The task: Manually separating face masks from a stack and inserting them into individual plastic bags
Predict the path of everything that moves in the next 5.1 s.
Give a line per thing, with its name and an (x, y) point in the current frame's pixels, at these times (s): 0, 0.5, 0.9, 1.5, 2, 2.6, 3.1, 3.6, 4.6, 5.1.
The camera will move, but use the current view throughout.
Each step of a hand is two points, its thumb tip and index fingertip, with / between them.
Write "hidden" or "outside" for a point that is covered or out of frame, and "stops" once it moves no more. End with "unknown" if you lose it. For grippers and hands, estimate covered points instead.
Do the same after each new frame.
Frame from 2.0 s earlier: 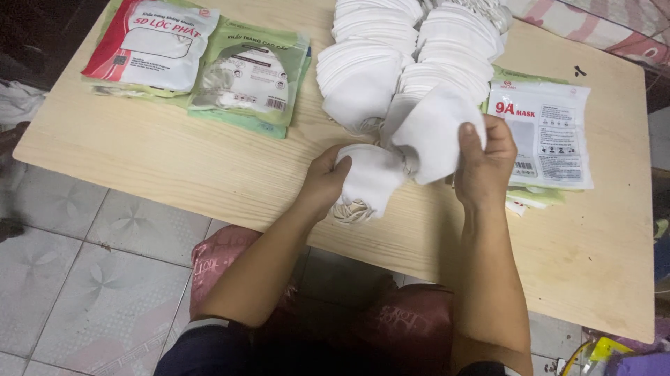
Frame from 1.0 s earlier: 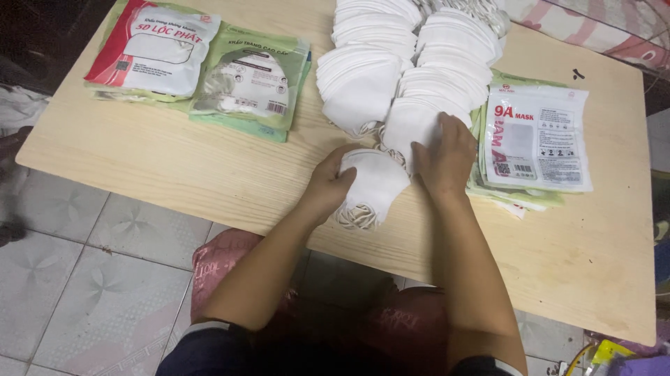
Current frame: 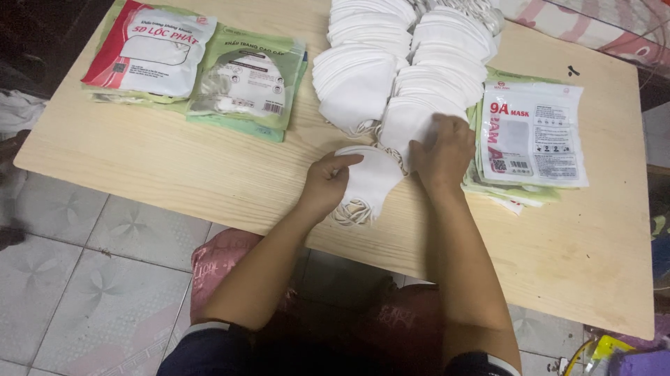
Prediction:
white face mask: (406, 129) (405, 128) (416, 136) (371, 177) hidden hidden hidden hidden hidden hidden
white face mask: hidden hidden hidden (404, 129) (406, 135) (377, 175) hidden hidden hidden hidden
white face mask: hidden hidden hidden hidden hidden hidden (402, 127) (400, 130) (373, 177) hidden
left hand: (345, 165)/(361, 154) (345, 166)/(361, 156) (349, 152)/(356, 153) (350, 155)/(357, 159) (348, 158)/(353, 155) (344, 151)/(358, 151) (349, 156)/(361, 154) stops
right hand: (420, 142)/(437, 117) (420, 142)/(434, 125) (437, 131)/(447, 130) (419, 136)/(434, 122) (437, 133)/(441, 130) (395, 160)/(399, 156) (418, 137)/(425, 126) (433, 140)/(438, 125) (396, 169)/(399, 167) (418, 144)/(443, 120)

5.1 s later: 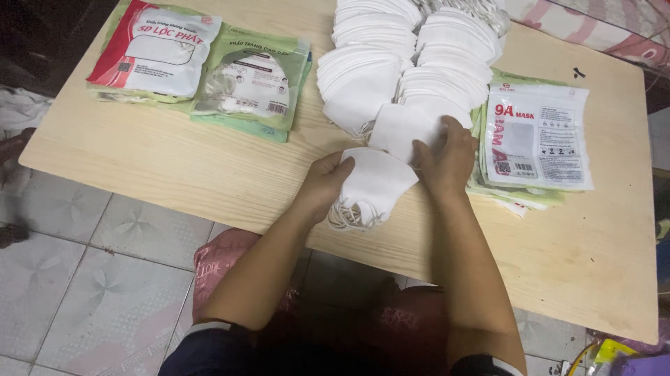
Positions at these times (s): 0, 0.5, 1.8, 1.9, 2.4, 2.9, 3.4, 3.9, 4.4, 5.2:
small stack of white face masks: (374, 184) (370, 185) (360, 197) (360, 197) (365, 199) (361, 204) (366, 203) (364, 202) (370, 202) (371, 202)
bunch of white face masks: (358, 90) (358, 90) (346, 89) (344, 90) (405, 104) (416, 146) (416, 155) hidden hidden hidden
white face mask: (401, 131) (428, 130) hidden hidden hidden hidden hidden hidden hidden hidden
white face mask: hidden hidden hidden hidden hidden hidden hidden (431, 176) (379, 198) hidden
left hand: (351, 157)/(359, 154) (348, 167)/(344, 134) (359, 169)/(361, 171) (359, 169)/(353, 180) (359, 168)/(363, 171) (355, 172)/(357, 173) (353, 174)/(358, 172) (350, 166)/(361, 163) (352, 166)/(367, 172) (360, 172)/(367, 173)
right hand: (420, 144)/(446, 120) (456, 130)/(463, 128) (348, 98)/(355, 16) (344, 95)/(352, 26) (407, 101)/(428, 62) (417, 147)/(441, 105) (424, 156)/(440, 136) (447, 170)/(456, 161) (380, 184)/(387, 178) (432, 164)/(455, 139)

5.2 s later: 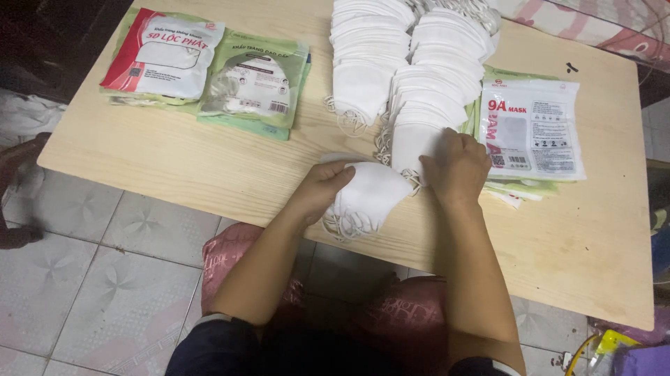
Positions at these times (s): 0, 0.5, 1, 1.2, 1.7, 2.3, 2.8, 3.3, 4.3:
small stack of white face masks: (368, 195) (367, 195) (364, 194) (353, 199) (365, 195) (373, 197) (365, 197) stops
white face mask: (412, 148) (412, 151) (432, 144) (388, 180) (371, 190) hidden hidden hidden hidden
white face mask: hidden hidden hidden hidden hidden (415, 146) (424, 137) (372, 189) hidden
left hand: (357, 167)/(364, 168) (355, 165)/(363, 164) (354, 165)/(363, 162) (349, 161)/(359, 161) (353, 164)/(362, 161) (354, 169)/(362, 166) (351, 167)/(355, 162) (346, 158)/(355, 159) (348, 173)/(353, 153)
right hand: (427, 159)/(449, 134) (439, 146)/(439, 145) (472, 140)/(477, 139) (413, 164)/(413, 161) (394, 171)/(395, 174) (425, 159)/(448, 128) (460, 142)/(460, 141) (392, 180)/(396, 182) (424, 160)/(453, 129)

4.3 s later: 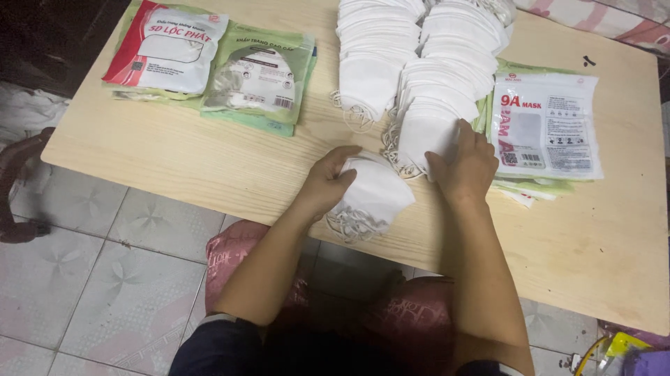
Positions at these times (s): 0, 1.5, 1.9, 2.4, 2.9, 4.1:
white face mask: hidden hidden (426, 133) (433, 135) (390, 173) hidden
left hand: (353, 169)/(359, 149) (352, 158)/(360, 162) (356, 161)/(361, 161) (354, 155)/(365, 149) (344, 152)/(360, 155) (354, 160)/(363, 160)
right hand: (433, 156)/(463, 124) (433, 153)/(465, 123) (434, 153)/(468, 117) (474, 136)/(475, 137) (418, 153)/(421, 152) (435, 150)/(464, 120)

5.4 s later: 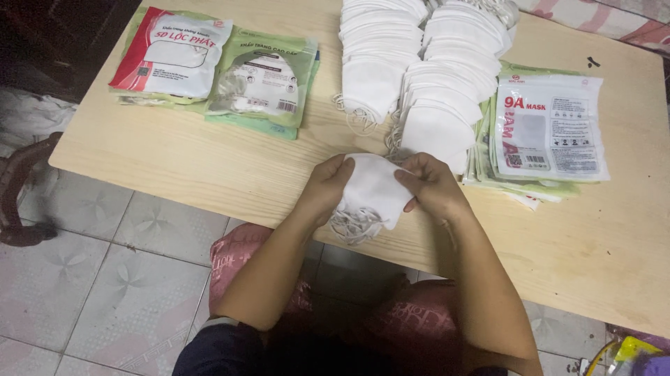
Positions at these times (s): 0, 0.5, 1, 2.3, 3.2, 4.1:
white face mask: hidden (427, 137) (431, 142) (380, 192) hidden hidden
white face mask: hidden hidden hidden (428, 135) (431, 135) (383, 188)
left hand: (351, 157)/(364, 157) (356, 163)/(366, 165) (360, 162)/(366, 168) (357, 164)/(365, 163) (361, 175)/(371, 171) (365, 168)/(368, 167)
right hand: (396, 175)/(400, 174) (439, 153)/(469, 122) (463, 138)/(467, 138) (438, 152)/(467, 123) (459, 136)/(465, 130) (443, 141)/(451, 137)

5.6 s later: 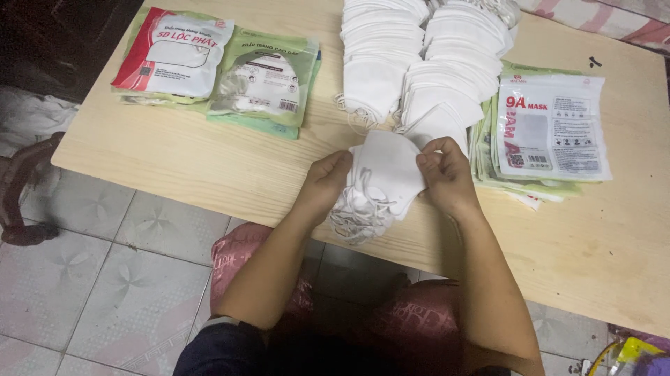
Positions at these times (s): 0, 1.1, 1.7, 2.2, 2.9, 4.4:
small stack of white face masks: (368, 196) (377, 191) (380, 188) (380, 192) (374, 193) (365, 197)
white face mask: hidden hidden hidden (430, 127) (453, 120) (344, 133)
left hand: (346, 153)/(362, 162) (352, 154)/(368, 155) (349, 155)/(360, 150) (354, 158)/(364, 156) (354, 158)/(365, 157) (311, 132)/(312, 123)
right hand: (419, 157)/(422, 153) (413, 162)/(415, 160) (443, 160)/(475, 130) (451, 124)/(459, 101) (476, 118)/(485, 115) (371, 199)/(389, 159)

